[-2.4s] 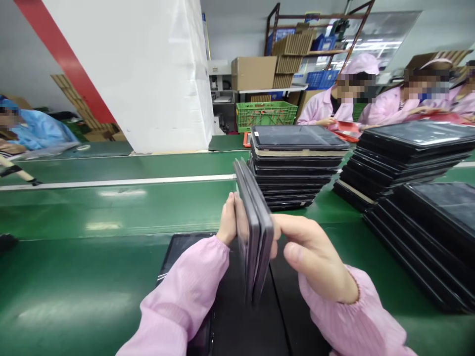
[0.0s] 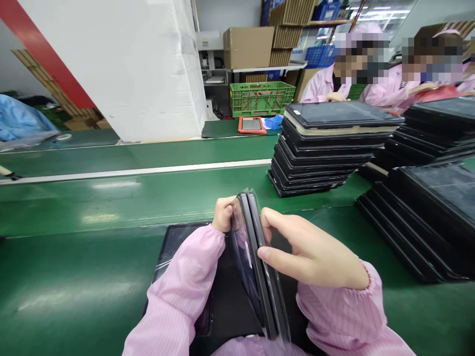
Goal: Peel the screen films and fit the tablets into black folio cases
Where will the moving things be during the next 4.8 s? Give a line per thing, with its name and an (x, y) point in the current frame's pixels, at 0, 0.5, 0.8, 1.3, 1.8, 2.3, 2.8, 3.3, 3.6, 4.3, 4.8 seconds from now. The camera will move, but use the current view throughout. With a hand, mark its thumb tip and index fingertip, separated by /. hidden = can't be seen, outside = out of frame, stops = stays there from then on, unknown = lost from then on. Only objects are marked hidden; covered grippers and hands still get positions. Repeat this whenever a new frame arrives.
grey tablet: (251, 265) (262, 273) (249, 274) (226, 233) (228, 232) (227, 233) (228, 231) (232, 231) (233, 233) (240, 251) (239, 255)
grey tablet: (267, 265) (278, 273) (272, 273) (234, 232) (235, 231) (235, 232) (237, 230) (240, 229) (241, 231) (248, 250) (247, 253)
right hand: (258, 249)/(274, 247) (246, 243)/(258, 222) (252, 271)/(242, 217) (252, 290)/(231, 248) (236, 241)/(241, 246) (242, 238)/(244, 244) (243, 237)/(244, 239) (245, 238)/(250, 238) (243, 242)/(251, 240) (247, 228)/(255, 225) (246, 220)/(245, 188)

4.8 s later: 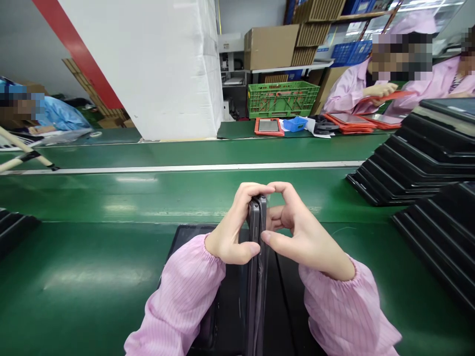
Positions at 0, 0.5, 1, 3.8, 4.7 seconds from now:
grey tablet: (252, 277) (254, 284) (224, 327) hidden (229, 261)
grey tablet: (261, 277) (265, 287) outside (230, 254) (349, 277)
right hand: (261, 234)/(261, 198) (264, 250)/(257, 206) (251, 247)/(248, 209) (271, 231)/(269, 230) (423, 341)/(407, 316)

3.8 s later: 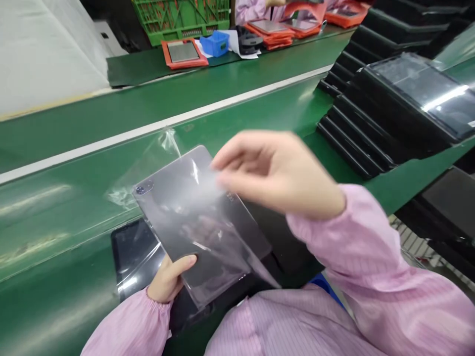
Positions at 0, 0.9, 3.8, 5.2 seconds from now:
grey tablet: hidden (197, 232) (199, 235) (211, 249)
grey tablet: (194, 225) (301, 182) (303, 209) (303, 209)
clear protective back film: hidden (194, 228) (199, 235) (211, 249)
left hand: (196, 252)/(202, 249) (197, 250)/(189, 229) (199, 281)/(205, 247) (117, 243)/(134, 221)
right hand: (222, 180)/(218, 181) (364, 207)/(350, 194) unknown

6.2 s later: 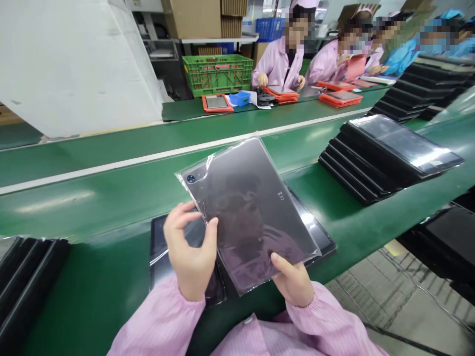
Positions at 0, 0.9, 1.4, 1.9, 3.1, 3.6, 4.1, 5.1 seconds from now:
grey tablet: (251, 213) (251, 214) (255, 208) hidden (241, 244) (252, 236) (260, 234) (247, 244)
grey tablet: (315, 229) (315, 229) hidden hidden (287, 226) (299, 216) (312, 205) (277, 224)
black folio case: (228, 268) (228, 268) (228, 268) (228, 268) (228, 268) (228, 268) (228, 268) (274, 282)
black folio case: hidden hidden hidden hidden (283, 259) (284, 242) (285, 226) (268, 262)
clear protective back film: (249, 213) (298, 283) (311, 277) (300, 280) hidden hidden hidden hidden
right hand: (274, 252)/(265, 234) (270, 240)/(263, 233) (281, 239)/(271, 242) unknown

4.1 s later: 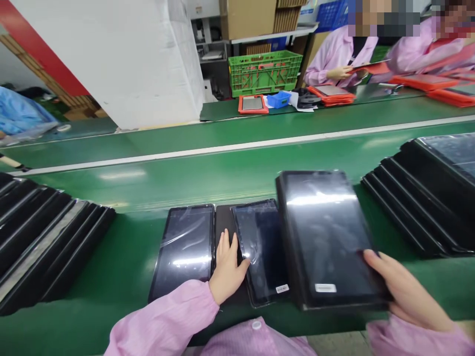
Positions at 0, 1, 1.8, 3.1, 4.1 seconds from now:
grey tablet: (261, 251) (244, 258) (266, 275) (262, 264) hidden
grey tablet: (332, 237) (282, 247) (320, 285) (252, 215) (284, 215)
black folio case: (234, 277) (254, 311) (253, 328) (265, 277) hidden
black folio case: (291, 252) (259, 285) (280, 284) (253, 191) hidden
left hand: (245, 260)/(234, 234) (246, 252)/(246, 241) (270, 249)/(270, 251) unknown
right hand: (354, 249)/(353, 260) (302, 246)/(294, 246) (340, 306)/(332, 306) (308, 263)/(318, 209) (328, 240)/(332, 205)

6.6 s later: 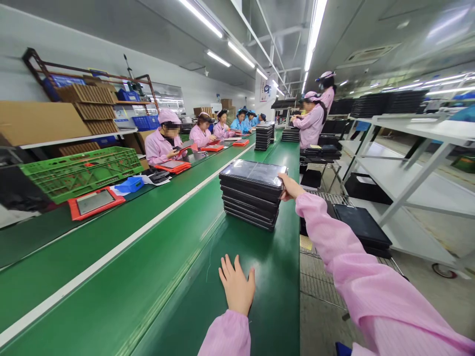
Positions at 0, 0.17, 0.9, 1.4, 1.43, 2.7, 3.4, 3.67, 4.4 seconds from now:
tablet with wrinkled screen film: (211, 267) (263, 247) (264, 249) hidden hidden hidden hidden hidden outside
clear screen film: (211, 267) (263, 247) hidden hidden hidden hidden hidden outside outside
right hand: (282, 172)/(280, 175) (284, 173)/(285, 175) (230, 191)/(231, 172) (225, 178)/(229, 171) (225, 178)/(229, 171) outside/(121, 336) (137, 320)/(136, 312) (134, 322)/(136, 322) (137, 306)/(146, 308)

